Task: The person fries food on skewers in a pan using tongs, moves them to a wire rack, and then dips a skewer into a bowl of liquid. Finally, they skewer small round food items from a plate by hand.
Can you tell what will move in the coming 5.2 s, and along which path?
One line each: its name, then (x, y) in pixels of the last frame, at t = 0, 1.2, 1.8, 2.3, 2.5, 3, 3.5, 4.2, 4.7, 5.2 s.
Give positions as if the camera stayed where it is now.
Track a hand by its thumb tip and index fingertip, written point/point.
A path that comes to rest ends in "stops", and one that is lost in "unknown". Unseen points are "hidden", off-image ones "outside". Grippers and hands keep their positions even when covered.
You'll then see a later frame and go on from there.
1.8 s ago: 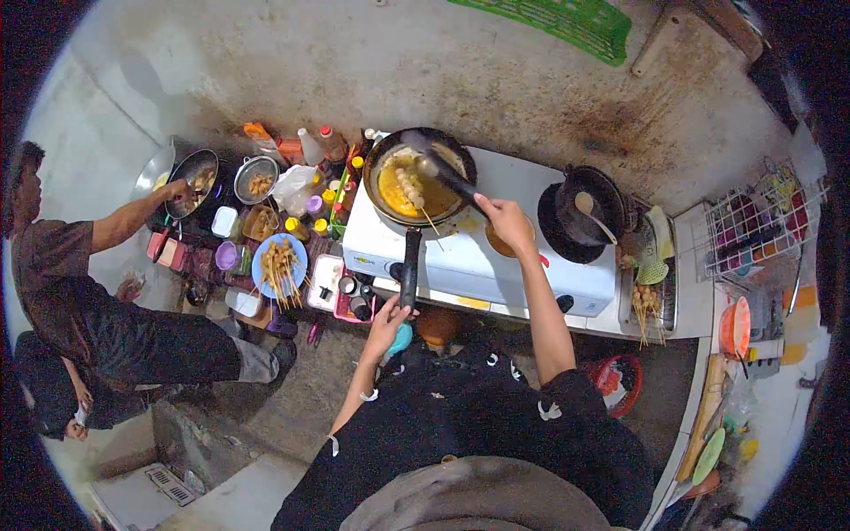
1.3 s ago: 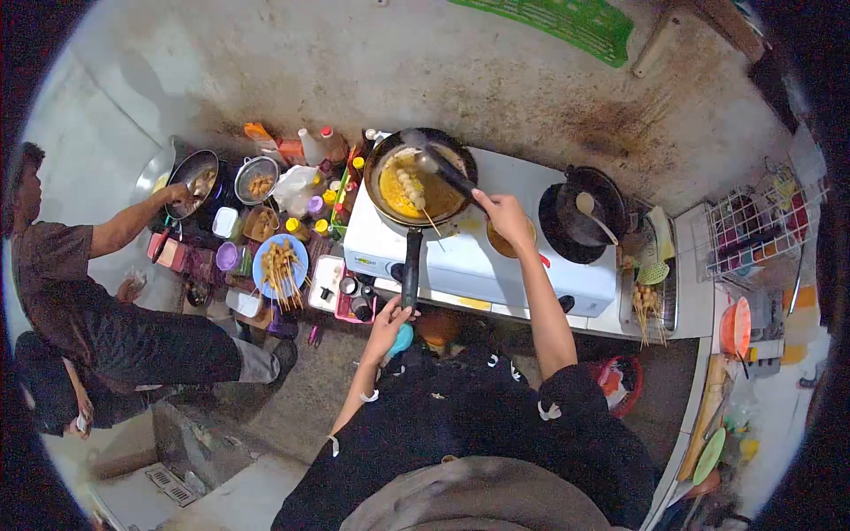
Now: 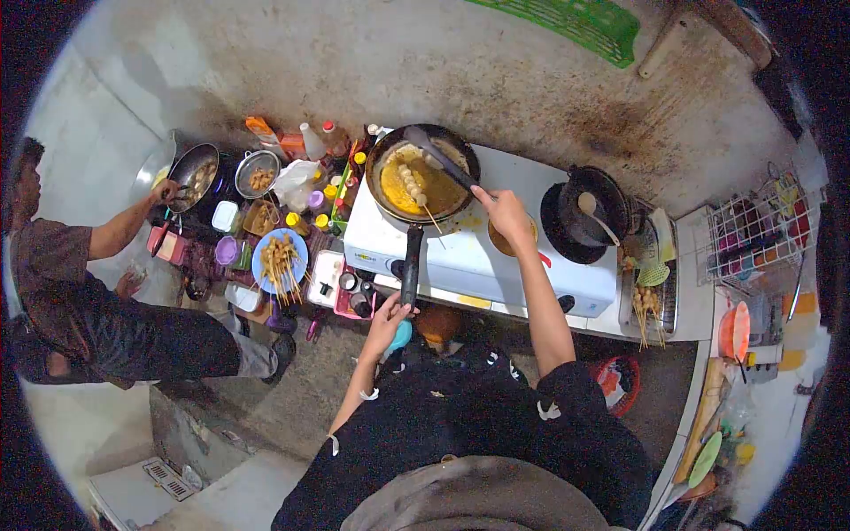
black kitchen tongs: (449, 165) (471, 192) (477, 194) (477, 191) (476, 188) (469, 192) (469, 195) (466, 194) (473, 195) (488, 188)
left hand: (409, 306)/(407, 292) (409, 305)/(406, 291) (409, 308)/(408, 293) (409, 306)/(407, 294) (409, 305)/(407, 293) (410, 306)/(406, 291) (409, 306)/(407, 293) (403, 300)/(391, 286) (442, 237)/(448, 238) (436, 231)/(443, 231)
right hand: (474, 191)/(485, 204) (504, 210)/(508, 217) (508, 212)/(515, 219) (509, 212)/(517, 218) (511, 209)/(518, 218) (506, 210)/(514, 218) (506, 213)/(513, 218) (497, 211)/(509, 214) (502, 211)/(516, 215) (521, 210)/(531, 212)

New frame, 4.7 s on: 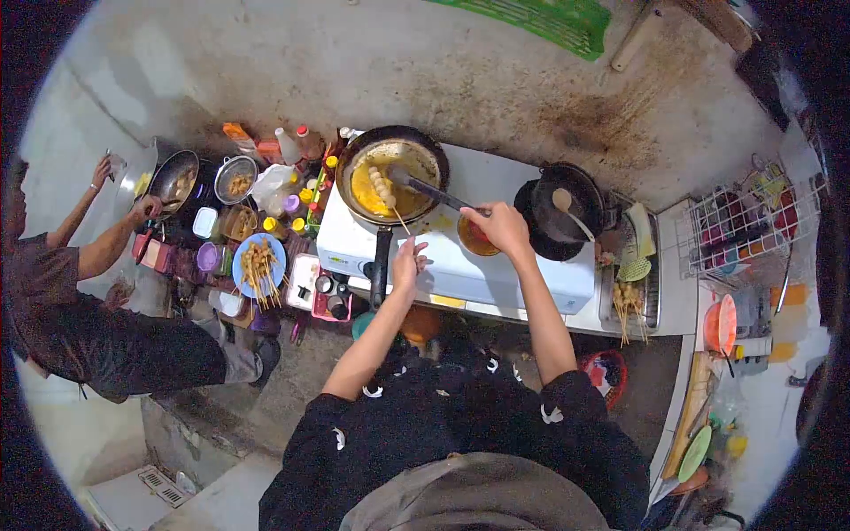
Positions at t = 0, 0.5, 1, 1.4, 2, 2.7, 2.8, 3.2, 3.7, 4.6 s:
black kitchen tongs: (438, 195) (452, 188) (446, 184) (493, 166) (576, 206) (581, 216) stops
skewer of meatballs: (385, 192) (387, 191) (394, 204) (400, 206) (403, 203) (411, 200) (412, 198) (404, 195) (428, 193) (494, 237)
red plastic spoon: (491, 240) (491, 240) (491, 240) (491, 240) (491, 240) (492, 241) (492, 239) (507, 235) (504, 239) (512, 241)
left hand: (410, 238)/(417, 239) (404, 232)/(412, 232) (412, 250)/(417, 250) (410, 246)/(415, 247) (411, 248)/(415, 248) (421, 242)/(419, 239) (421, 244)/(419, 240) (411, 242)/(411, 239) (426, 256)/(425, 251) (474, 287)/(474, 285)
right hand: (467, 211)/(482, 214) (486, 209)/(498, 210) (484, 206)/(496, 213) (517, 201)/(534, 194) (578, 244)/(603, 235) (501, 257)/(507, 248) (506, 248)/(505, 243) (522, 239)/(519, 233) (522, 238)/(518, 235) (548, 243)/(539, 240)

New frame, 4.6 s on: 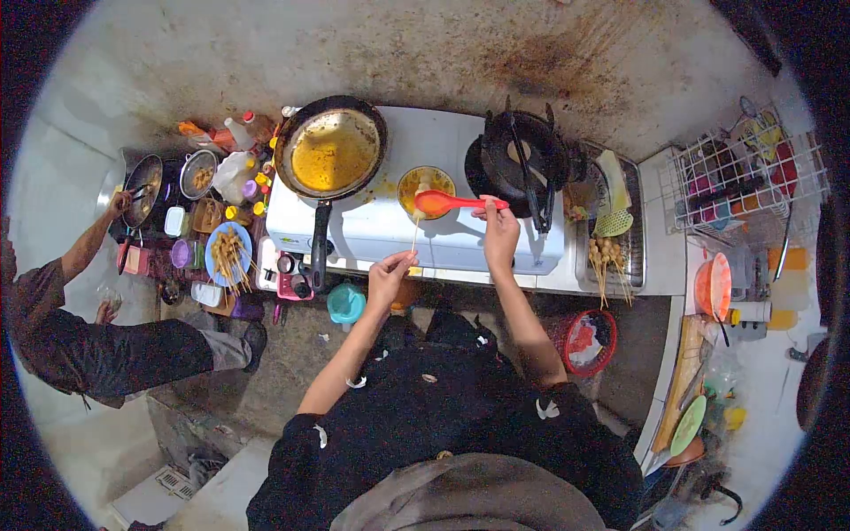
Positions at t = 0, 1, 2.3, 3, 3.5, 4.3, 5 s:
red plastic spoon: (456, 202) (453, 192) (463, 197) (454, 187) (452, 178) (451, 195) (458, 180)
left hand: (411, 256)/(414, 253) (409, 252)/(412, 250) (409, 243)/(411, 240) (413, 243)/(414, 241) (406, 264)/(407, 260) (384, 253)/(389, 253) (390, 256)/(394, 267)
right hand: (491, 201)/(482, 199) (484, 197)/(479, 193) (498, 194)/(490, 193) (487, 192)/(479, 186) (483, 180)/(476, 177) (464, 195)/(462, 191) (487, 185)/(481, 182)

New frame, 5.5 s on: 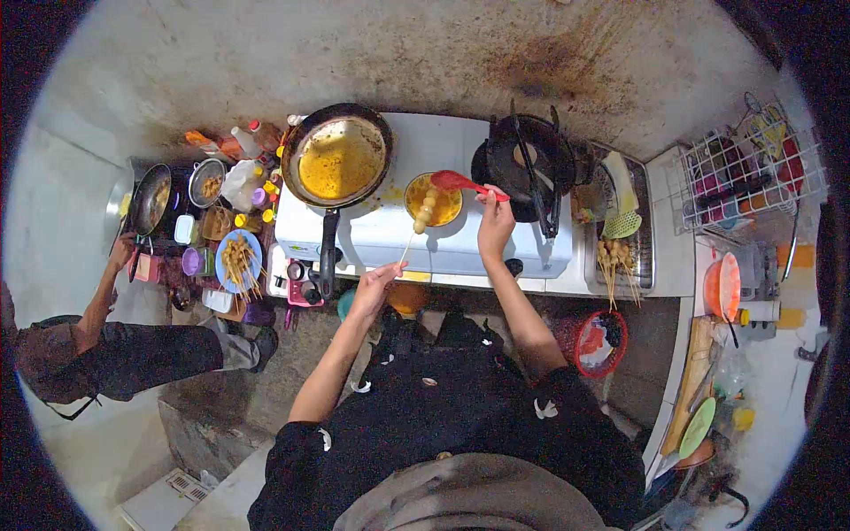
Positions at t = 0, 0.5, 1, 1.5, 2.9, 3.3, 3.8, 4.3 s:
black kitchen tongs: (537, 173) (537, 173) (537, 173) (537, 173) (355, 162) (363, 149) (374, 156) (377, 167)
skewer of meatballs: (424, 215) (421, 212) (357, 171) (338, 180) (312, 179) stops
red plastic spoon: (465, 183) (458, 198) (443, 201) stops
frying pan with black handle: (337, 157) (337, 157) (337, 157) (337, 157) (310, 167) stops
left hand: (397, 268)/(402, 276) (397, 270)/(404, 272) (368, 227)/(369, 220) (367, 217)/(374, 215) (333, 301)/(320, 291) stops
right hand: (492, 193)/(487, 188) (476, 204)/(472, 199) (478, 247)/(483, 233) (543, 223)/(576, 210) (382, 170)/(398, 147) (392, 158)/(402, 130) (398, 170)/(414, 144) (395, 181)/(424, 167)

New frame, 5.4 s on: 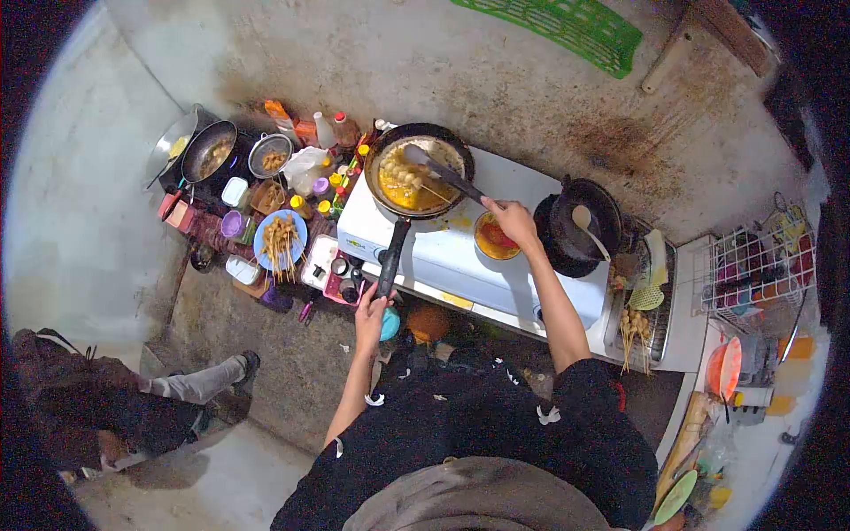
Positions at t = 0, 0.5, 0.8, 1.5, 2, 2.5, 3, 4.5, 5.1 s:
black kitchen tongs: (452, 177) (454, 180) (454, 177) (446, 174) (458, 179) (452, 171) (441, 164) (432, 155) (420, 162)
right hand: (486, 198)/(496, 209) (489, 202)/(499, 211) (490, 200)/(498, 209) (484, 194)/(492, 204) (494, 203)/(501, 214) (487, 196)/(497, 210) (473, 186)/(483, 201) (457, 172)/(471, 192) (455, 172)/(466, 185)

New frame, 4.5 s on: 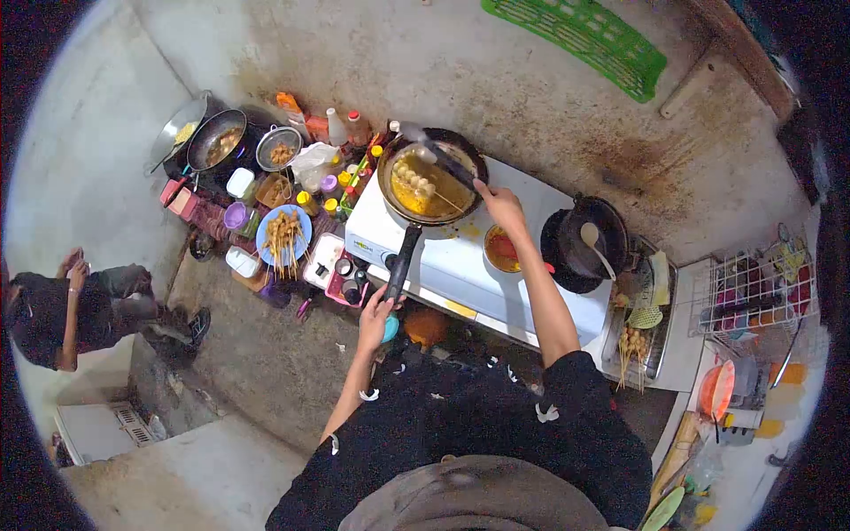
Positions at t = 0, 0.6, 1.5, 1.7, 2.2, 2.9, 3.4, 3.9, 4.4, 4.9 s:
black kitchen tongs: (449, 163) (436, 169) (458, 173) (457, 166) (456, 172) (447, 163) (477, 165) (473, 175) stops
right hand: (475, 182)/(486, 204) (472, 183)/(481, 195) (489, 193)/(498, 205) (487, 190)/(497, 204) (486, 190)/(495, 206) (476, 184)/(485, 200) (507, 195)/(513, 207) (504, 203)/(511, 216) (501, 202)/(508, 212) (504, 199)/(507, 208)

